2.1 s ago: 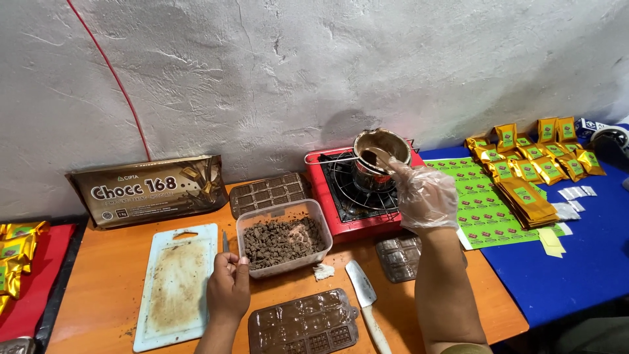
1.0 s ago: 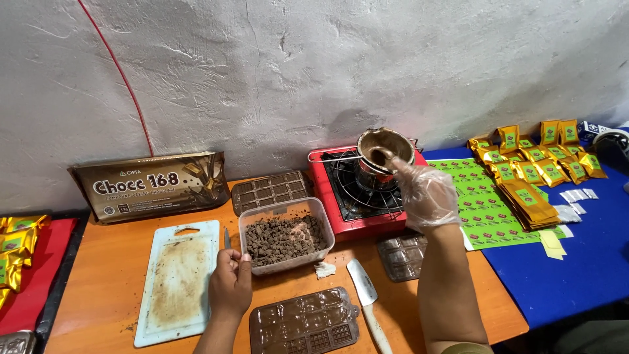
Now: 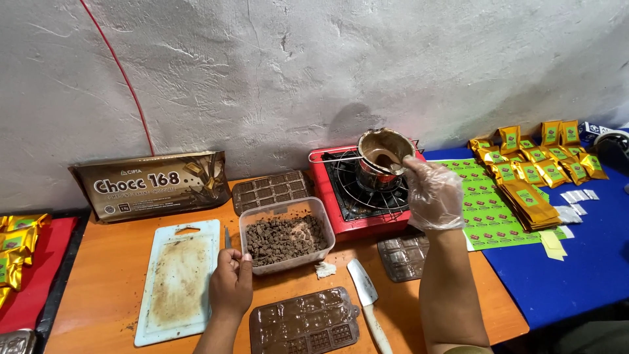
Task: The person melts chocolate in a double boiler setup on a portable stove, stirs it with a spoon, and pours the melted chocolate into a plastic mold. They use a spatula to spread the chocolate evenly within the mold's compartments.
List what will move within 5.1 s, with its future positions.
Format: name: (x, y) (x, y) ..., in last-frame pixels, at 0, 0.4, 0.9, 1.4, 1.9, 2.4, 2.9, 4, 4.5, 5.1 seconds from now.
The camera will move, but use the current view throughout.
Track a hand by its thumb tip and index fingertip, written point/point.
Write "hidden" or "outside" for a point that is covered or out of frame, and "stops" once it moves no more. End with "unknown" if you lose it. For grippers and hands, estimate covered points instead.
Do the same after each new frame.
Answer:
metal spoon: (396, 166) (403, 166) (403, 168) (402, 167) (403, 168) (395, 165) (386, 155) (407, 145) (397, 149) (410, 155)
left hand: (247, 256)/(242, 262) (247, 256)/(243, 262) (247, 256)/(244, 262) (247, 256)/(243, 262) (247, 255)/(243, 261) (247, 256)/(243, 262) (247, 257)/(243, 262) (247, 260)/(242, 261) (243, 261)/(233, 259) (288, 231)/(274, 222)
right hand: (407, 167)/(405, 163) (421, 161)/(413, 158) (420, 163)/(412, 160) (423, 161)/(413, 158) (422, 162)/(415, 161) (410, 165)/(403, 160) (392, 149)/(387, 153) (412, 128)/(418, 132) (408, 135)/(409, 135) (420, 139)/(415, 140)

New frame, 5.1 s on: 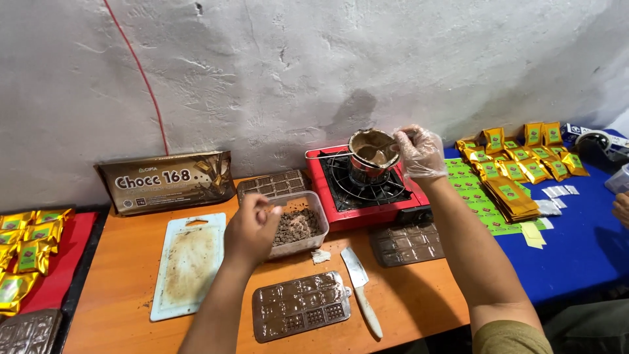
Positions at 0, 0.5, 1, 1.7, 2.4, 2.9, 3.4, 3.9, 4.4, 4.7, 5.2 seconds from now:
small steel melting pot with wire handle: (374, 150) (375, 147) (376, 146) (392, 145) (421, 288) (417, 295) stops
metal spoon: (388, 148) (395, 147) (402, 152) (432, 158) (455, 310) (451, 305) (432, 292) (429, 294) (435, 292) (425, 291) (439, 296)
left hand: (280, 212)/(269, 206) (328, 164)/(323, 141) (336, 160)/(322, 154) (344, 168)/(326, 161) (372, 301)/(354, 295) (368, 314)/(354, 302) (357, 319)/(342, 296) (352, 321)/(348, 312) (350, 315)/(353, 311) stops
right hand: (396, 134)/(392, 136) (425, 145)/(427, 143) (428, 156)/(430, 155) (468, 170)/(471, 170) (491, 322)/(489, 323) (463, 319)/(459, 314) (445, 303)/(439, 301) (439, 299)/(433, 299) (446, 295)/(443, 297) (440, 294)/(436, 297) (451, 292)/(451, 295)

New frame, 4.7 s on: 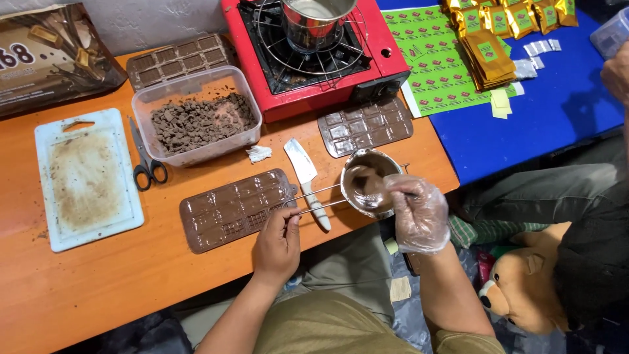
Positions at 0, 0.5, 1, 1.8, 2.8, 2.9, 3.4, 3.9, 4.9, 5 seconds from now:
metal spoon: (376, 185) (392, 188) (381, 193) (397, 175) (390, 182) (381, 176) (377, 183) (378, 180) (389, 171) (394, 184)
right hand: (393, 188)/(388, 190) (406, 183)/(405, 186) (396, 190)/(391, 194) (415, 177)/(406, 173) (396, 185)/(394, 180) (392, 181)/(390, 175) (384, 180)/(386, 174) (388, 176)/(390, 173) (405, 169)/(401, 165) (411, 180)/(409, 173)

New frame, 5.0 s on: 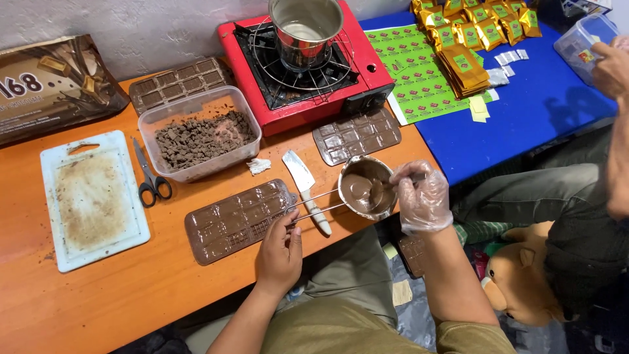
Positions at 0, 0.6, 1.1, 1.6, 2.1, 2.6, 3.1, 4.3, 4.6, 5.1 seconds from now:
metal spoon: (390, 185) (381, 184) (389, 184) (386, 188) (386, 188) (369, 183) (372, 173) (378, 184) (368, 183) (360, 175)
left hand: (297, 230)/(297, 211) (298, 229)/(299, 213) (298, 224)/(301, 220) (299, 225)/(302, 223) stops
right hand: (406, 180)/(403, 174) (400, 178)/(397, 177) (401, 175)/(401, 179) (402, 183)/(408, 190) (397, 185)/(403, 195) (368, 179)/(377, 186) (381, 161)/(389, 168) (379, 177)/(377, 175) (369, 176)/(376, 166) (362, 161)/(363, 160)

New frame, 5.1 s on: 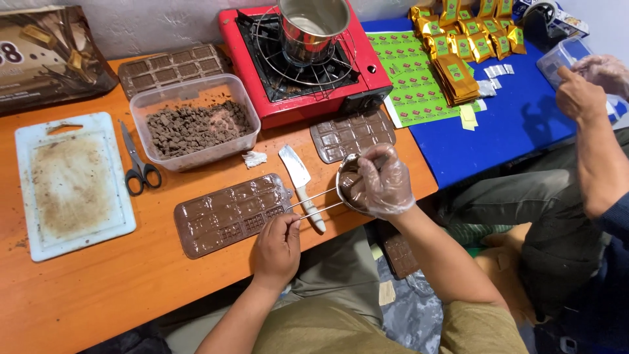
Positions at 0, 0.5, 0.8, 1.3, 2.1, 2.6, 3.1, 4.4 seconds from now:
metal spoon: (358, 173) (374, 169) (378, 171) (373, 177) (370, 168) (379, 194) (366, 175) (386, 187)
right hand: (360, 159)/(361, 159) (382, 152)/(389, 150) (396, 152)/(400, 156) (379, 173)/(386, 179) (395, 146)/(390, 138) (389, 177)/(388, 173) (378, 143)/(373, 125) (416, 172)/(414, 172)

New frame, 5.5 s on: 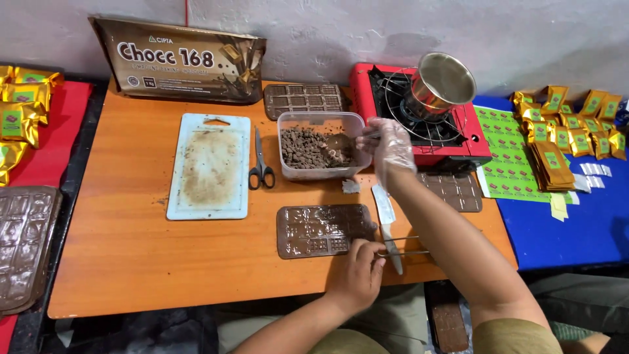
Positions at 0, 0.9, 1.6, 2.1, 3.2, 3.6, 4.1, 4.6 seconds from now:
small steel melting pot with wire handle: hidden hidden hidden (441, 248) (461, 243) stops
metal spoon: (356, 139) (333, 134) (350, 136) (368, 145) (478, 246) (474, 245) (480, 253) (477, 258)
left hand: (382, 261)/(382, 249) (369, 266)/(376, 257) (376, 263)/(379, 252) (381, 263)/(382, 252) (386, 261)/(386, 249) stops
right hand: (373, 123)/(371, 121) (342, 120)/(338, 119) (362, 122)/(360, 119) (403, 137)/(398, 136) (516, 265)/(512, 267) (490, 254)/(483, 255) (497, 255)/(493, 261) (495, 253)/(490, 261)

